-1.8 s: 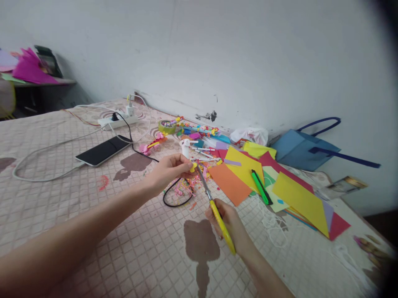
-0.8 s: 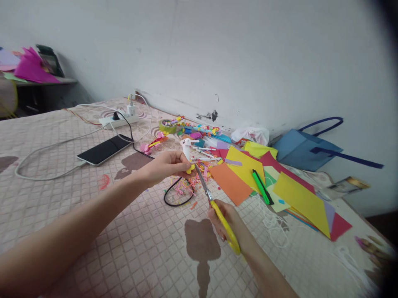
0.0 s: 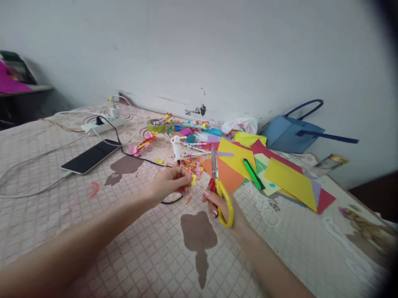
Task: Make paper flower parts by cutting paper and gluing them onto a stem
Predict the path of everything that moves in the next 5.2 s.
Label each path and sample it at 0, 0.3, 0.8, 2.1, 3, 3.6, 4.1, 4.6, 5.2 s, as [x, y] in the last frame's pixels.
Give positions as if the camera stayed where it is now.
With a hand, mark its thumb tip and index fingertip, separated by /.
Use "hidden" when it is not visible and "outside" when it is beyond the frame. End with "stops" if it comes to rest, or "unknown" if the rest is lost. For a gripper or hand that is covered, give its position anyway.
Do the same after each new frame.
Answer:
scissors with yellow and red handles: [216, 180] [220, 179] [216, 182] [203, 193] [207, 189] [222, 183] stops
small yellow paper flower: [193, 180] [197, 184] [198, 193] [185, 164] [186, 167] [194, 182] [199, 193] stops
left hand: [195, 178]/[189, 183] [199, 184]/[192, 185] [206, 197]/[198, 196] [187, 165]/[184, 169] [189, 167]/[184, 170] [197, 184]/[194, 187] [201, 196]/[198, 197] [202, 197]/[198, 192] [199, 192]/[197, 187]
right hand: [205, 190]/[208, 198] [205, 192]/[210, 192] [202, 194]/[208, 193] [196, 201]/[204, 208] [201, 194]/[208, 202] [225, 185]/[230, 186] [204, 195]/[200, 197] [205, 196]/[202, 199] [202, 192]/[202, 198]

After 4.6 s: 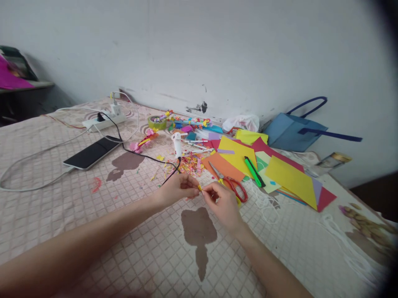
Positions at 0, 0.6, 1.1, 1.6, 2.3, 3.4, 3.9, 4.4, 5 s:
small yellow paper flower: [200, 189] [199, 188] [198, 191] [198, 190] [201, 186] [201, 187] [195, 195] [193, 198] [193, 198]
small yellow paper flower: hidden hidden hidden hidden [181, 161] [199, 186] [195, 193] [193, 196] [193, 196]
left hand: [203, 193]/[199, 188] [200, 188]/[198, 183] [200, 187]/[198, 184] [156, 149]/[156, 149] [180, 160]/[174, 162] [204, 184]/[197, 187] [170, 165]/[167, 167] [150, 145]/[144, 139] [144, 154]/[143, 143]
right hand: [206, 192]/[203, 196] [203, 188]/[203, 194] [200, 190]/[202, 196] [199, 190]/[202, 196] [203, 187]/[204, 192] [203, 188]/[205, 191] [197, 194]/[201, 189] [194, 196]/[197, 192] [194, 197]/[197, 192]

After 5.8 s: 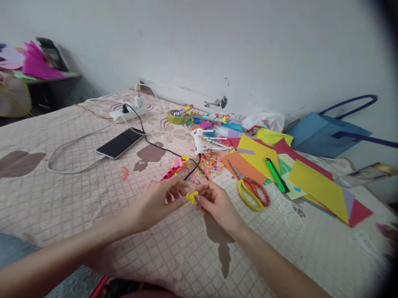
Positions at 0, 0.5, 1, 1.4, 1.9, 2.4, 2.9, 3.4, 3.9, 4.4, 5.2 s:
small yellow paper flower: [191, 197] [178, 187] [172, 157] [168, 157] [170, 162] [168, 171] [170, 175] [170, 174] [170, 175] [169, 165] [175, 177]
white hot glue gun: [198, 138] [198, 138] [197, 137] [210, 128] [221, 158] [215, 172] [213, 177] [211, 178] [212, 178] [212, 136] [206, 145]
left hand: [185, 196]/[188, 189] [179, 188]/[180, 187] [173, 160]/[174, 157] [169, 160]/[169, 159] [169, 163]/[169, 164] [163, 170]/[164, 172] [162, 180]/[168, 180] [163, 181]/[169, 181] [162, 180]/[168, 181] [166, 166]/[164, 168] [173, 176]/[167, 178]
right hand: [195, 196]/[198, 194] [200, 184]/[200, 185] [194, 141]/[198, 145] [206, 135]/[208, 143] [218, 170]/[225, 183] [212, 185]/[216, 194] [209, 189]/[218, 202] [207, 191]/[215, 200] [208, 189]/[214, 200] [207, 143]/[210, 150] [209, 162]/[205, 156]

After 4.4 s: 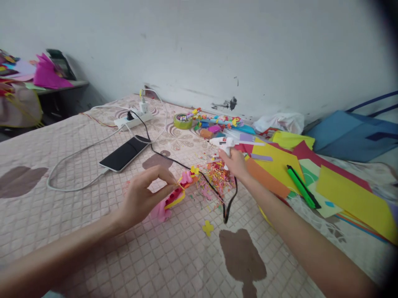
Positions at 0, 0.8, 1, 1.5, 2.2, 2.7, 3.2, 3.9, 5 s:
small yellow paper flower: [208, 228] [208, 228] [208, 228] [208, 228] [208, 228] [208, 229] [207, 217] [205, 211] [172, 182]
small yellow paper flower: [180, 186] [185, 196] [187, 196] [187, 197] [182, 193] [185, 196] stops
white hot glue gun: [225, 144] [220, 155] [220, 155] [220, 155] [220, 155] [220, 155] [220, 155] [220, 155] [230, 135]
left hand: [176, 185]/[174, 188] [184, 195]/[177, 196] [186, 195]/[177, 197] [187, 196]/[180, 195] [182, 191]/[176, 188] [171, 189]/[168, 180] [188, 217]/[187, 215] [205, 211]/[197, 215] [171, 183]/[165, 187]
right hand: [220, 152]/[223, 159] [227, 178]/[221, 171] [232, 193]/[224, 184] [241, 207]/[232, 197] [236, 220]/[228, 218] [217, 231]/[214, 229] [214, 220]/[217, 222] [215, 212]/[215, 216] [230, 144]/[229, 151]

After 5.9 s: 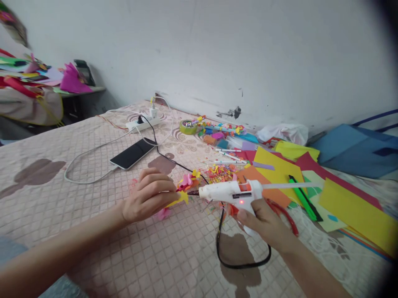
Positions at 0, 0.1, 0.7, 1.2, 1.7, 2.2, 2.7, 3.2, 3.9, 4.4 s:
small yellow paper flower: [183, 197] [183, 197] [183, 197] [183, 194] [183, 173] [185, 175] [187, 175] [183, 173] [186, 175] [195, 180]
white hot glue gun: [235, 193] [233, 194] [231, 194] [232, 166] [217, 149] [217, 148] [217, 149] [212, 145] stops
left hand: [171, 197]/[179, 197] [172, 198]/[179, 198] [174, 198]/[179, 198] [177, 188]/[179, 191] [180, 171]/[176, 175] [182, 173]/[179, 176] [186, 175]/[181, 178] [182, 173]/[177, 178] [185, 174]/[179, 179] [192, 180]/[188, 183]
right hand: [234, 211]/[236, 223] [232, 211]/[238, 224] [230, 212]/[237, 225] [230, 177]/[234, 187] [213, 156]/[216, 160] [216, 158]/[219, 159] [215, 160]/[219, 162] [216, 155]/[215, 152] [221, 152]/[220, 155] [200, 185]/[201, 189]

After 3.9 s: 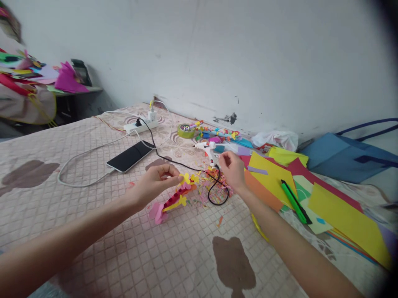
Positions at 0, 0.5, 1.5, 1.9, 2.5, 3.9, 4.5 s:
small yellow paper flower: [186, 179] [194, 183] [186, 200] stops
left hand: [184, 178]/[179, 182] [192, 184]/[187, 187] [180, 198]/[174, 202] [178, 199]/[174, 205] [179, 199]/[175, 206] [182, 200]/[177, 207] [182, 200]/[178, 206]
right hand: [219, 156]/[218, 160] [199, 188]/[200, 193] [189, 201]/[194, 206] [188, 201]/[192, 207] [186, 201]/[192, 208] [184, 202]/[190, 208] [188, 201]/[193, 208]

